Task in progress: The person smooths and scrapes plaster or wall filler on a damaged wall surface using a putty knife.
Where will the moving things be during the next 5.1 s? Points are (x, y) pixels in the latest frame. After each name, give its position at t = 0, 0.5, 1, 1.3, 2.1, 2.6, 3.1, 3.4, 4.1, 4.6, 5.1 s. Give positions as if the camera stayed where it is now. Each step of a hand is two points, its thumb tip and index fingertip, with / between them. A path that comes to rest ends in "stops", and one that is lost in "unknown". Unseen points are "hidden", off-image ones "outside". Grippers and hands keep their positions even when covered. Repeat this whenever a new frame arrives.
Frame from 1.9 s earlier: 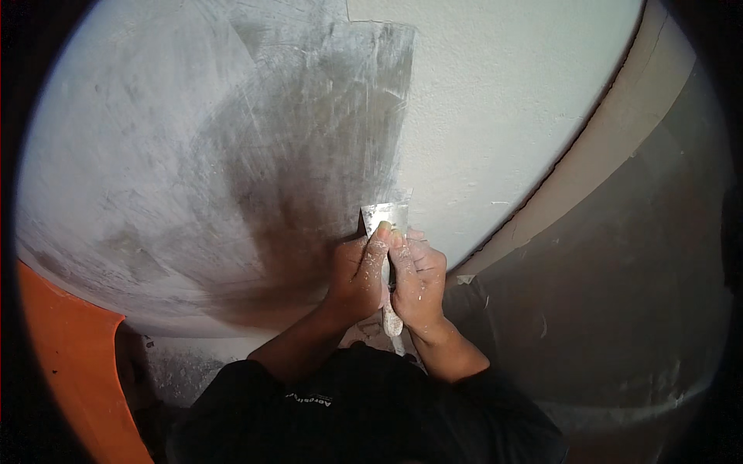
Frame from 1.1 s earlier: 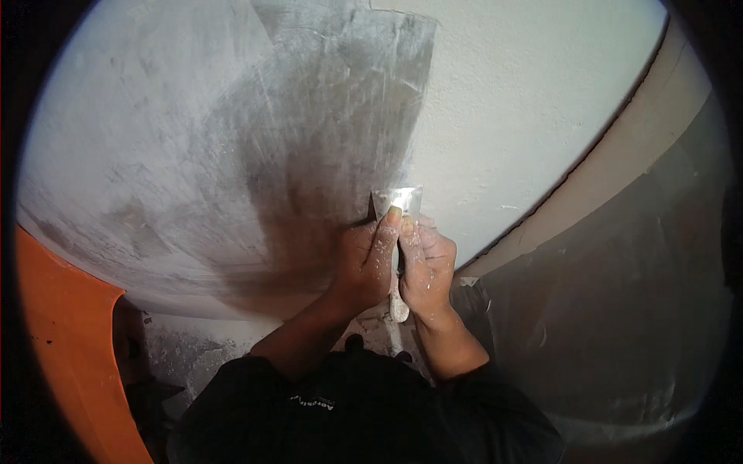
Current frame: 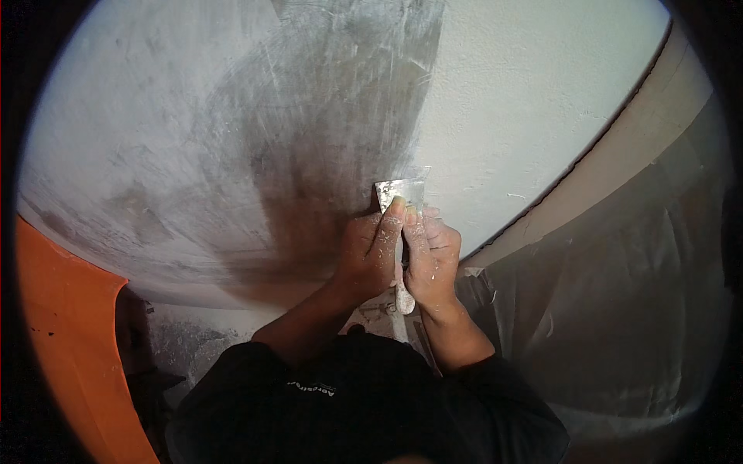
metal putty knife with pale handle: (403, 244) (407, 236) (424, 232) (429, 229) (435, 217) (420, 243) (419, 234) (426, 233) (421, 234) (422, 226) (418, 228)
left hand: (395, 209)/(416, 222) (401, 198)/(425, 210) (404, 192)/(444, 206) (405, 187)/(447, 193) (394, 182)/(435, 161) (409, 219)/(421, 206) (416, 216)/(413, 200) (424, 221)/(424, 205) (417, 221)/(418, 213) (410, 214)/(410, 207) (404, 201)/(414, 207)
right hand: (406, 219)/(388, 225) (414, 214)/(396, 218) (425, 205)/(414, 230) (426, 200)/(417, 225) (424, 194)/(433, 219) (419, 224)/(409, 240) (426, 210)/(410, 231) (431, 214)/(420, 237) (422, 214)/(416, 235) (425, 205)/(426, 234) (423, 213)/(414, 245)

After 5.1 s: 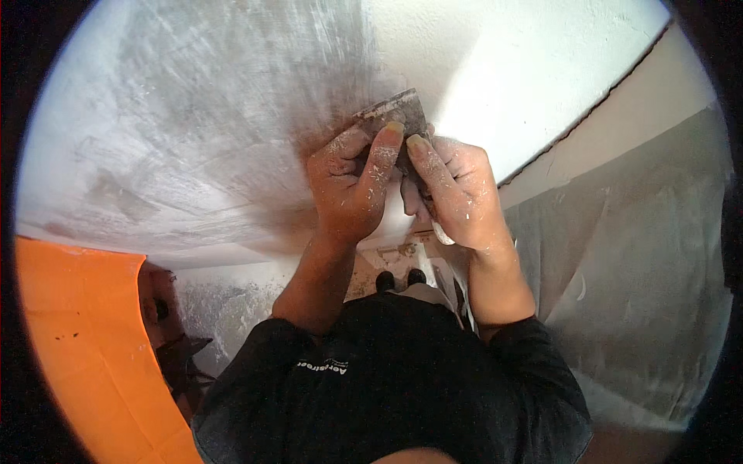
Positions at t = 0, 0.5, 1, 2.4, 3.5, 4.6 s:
metal putty knife with pale handle: (409, 162) (393, 153) (396, 154) (426, 169) (432, 156) (405, 177)
left hand: (388, 130)/(403, 136) (374, 128)/(389, 126) (372, 121)/(387, 128) (405, 126)/(397, 133) (387, 98)/(389, 86) (401, 187)/(405, 161)
right hand: (413, 143)/(406, 184) (400, 137)/(396, 180) (402, 127)/(399, 176) (416, 127)/(403, 178) (420, 96)/(419, 165) (400, 222)/(385, 176)

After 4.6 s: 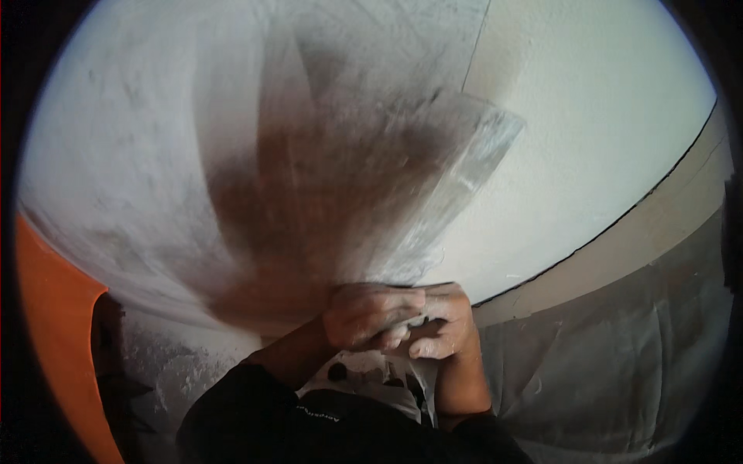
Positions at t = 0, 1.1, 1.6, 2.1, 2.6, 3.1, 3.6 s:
left hand: (408, 326)/(414, 306) (391, 350)/(397, 318) (390, 349)/(383, 331) (395, 347)/(385, 331) stops
right hand: (405, 351)/(395, 314) (396, 340)/(391, 335) (416, 303)/(405, 317) (413, 299)/(399, 302) (410, 298)/(394, 299) (409, 293)/(389, 300) (409, 293)/(390, 306)

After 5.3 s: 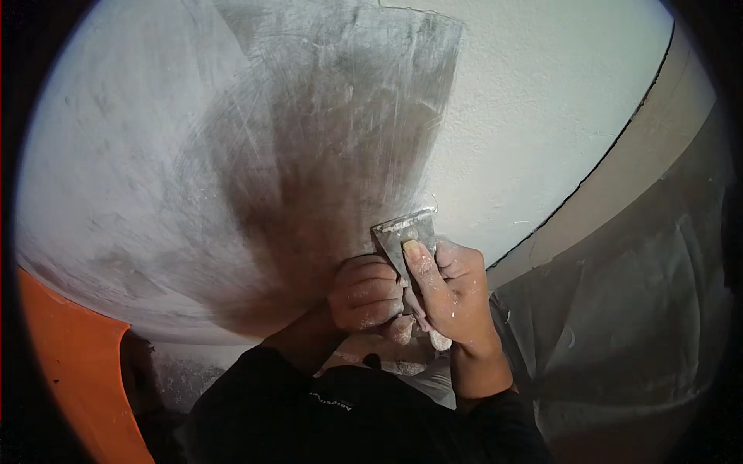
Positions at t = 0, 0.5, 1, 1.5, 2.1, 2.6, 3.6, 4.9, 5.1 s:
metal putty knife with pale handle: (416, 280) (412, 274) (416, 283) (417, 282) (419, 285) (425, 278) (426, 270) (430, 277) (428, 285)
left hand: (411, 319)/(396, 301) (410, 318)/(392, 300) (403, 314)/(391, 300) (404, 317)/(392, 303) (401, 268)/(384, 279) (403, 245)/(408, 250) (401, 238)/(413, 235) (392, 238)/(407, 242) (397, 255)/(406, 257)
right hand: (410, 250)/(396, 268) (409, 243)/(400, 268) (416, 247)/(407, 279) (417, 250)/(407, 281) (420, 244)/(410, 283) (424, 240)/(418, 281) (419, 238)/(420, 277) (421, 246)/(420, 277) (422, 285)/(413, 286)

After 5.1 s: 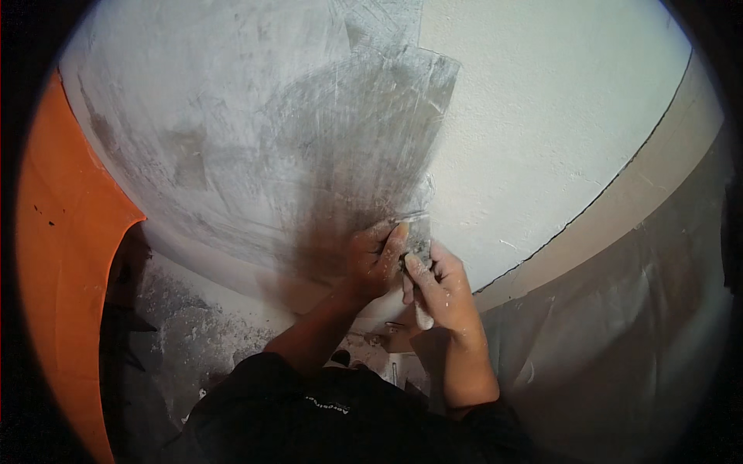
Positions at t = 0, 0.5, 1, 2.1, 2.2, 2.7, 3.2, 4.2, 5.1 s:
metal putty knife with pale handle: (417, 264) (403, 250) (422, 255) (424, 248) (425, 253) (421, 250) (423, 250) (428, 238) (415, 257)
left hand: (402, 230)/(409, 238) (395, 224)/(399, 237) (419, 223)/(415, 252) (420, 209)/(428, 232) (422, 213)/(427, 233) (423, 225)/(424, 237) (423, 224)/(427, 229) (423, 200)/(437, 209) (413, 217)/(413, 241)
right hand: (411, 258)/(405, 259) (409, 243)/(395, 244) (430, 233)/(415, 255) (433, 222)/(419, 251) (434, 222)/(421, 252) (431, 229)/(413, 254) (433, 227)/(417, 253) (434, 209)/(424, 244) (425, 229)/(410, 256)

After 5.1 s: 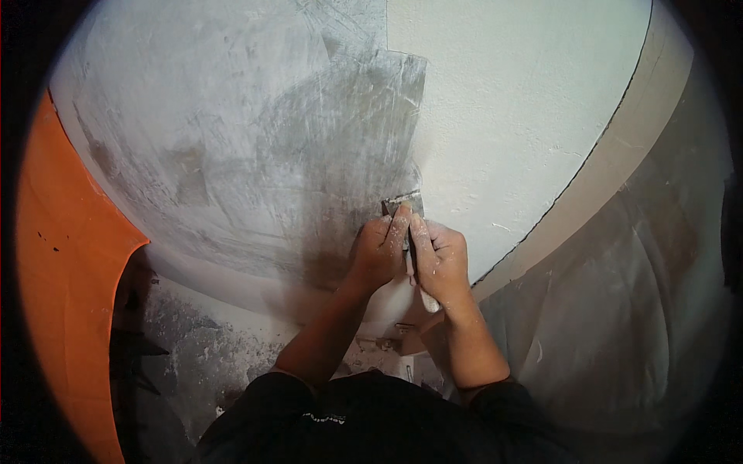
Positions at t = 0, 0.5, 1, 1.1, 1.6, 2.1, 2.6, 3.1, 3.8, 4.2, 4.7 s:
metal putty knife with pale handle: (411, 248) (415, 242) (416, 244) (414, 246) (417, 315) (365, 375) (335, 369) (332, 374) (287, 391) (283, 389) (323, 364)
left hand: (405, 211)/(408, 234) (401, 198)/(415, 224) (402, 197)/(419, 225) (399, 193)/(416, 222) (404, 265)/(400, 245) (356, 310)/(366, 280) (313, 349)/(322, 348) (275, 326)/(278, 339) (273, 363)/(276, 353) (261, 350)/(265, 351) (310, 316)/(314, 321)
right hand: (417, 219)/(405, 248) (416, 208)/(411, 244) (418, 208)/(413, 246) (415, 207)/(411, 245) (420, 289)/(406, 312) (360, 355)/(352, 371) (328, 368)/(337, 369) (316, 380)/(333, 365) (282, 394)/(287, 386) (267, 401)/(285, 409) (325, 352)/(314, 365)

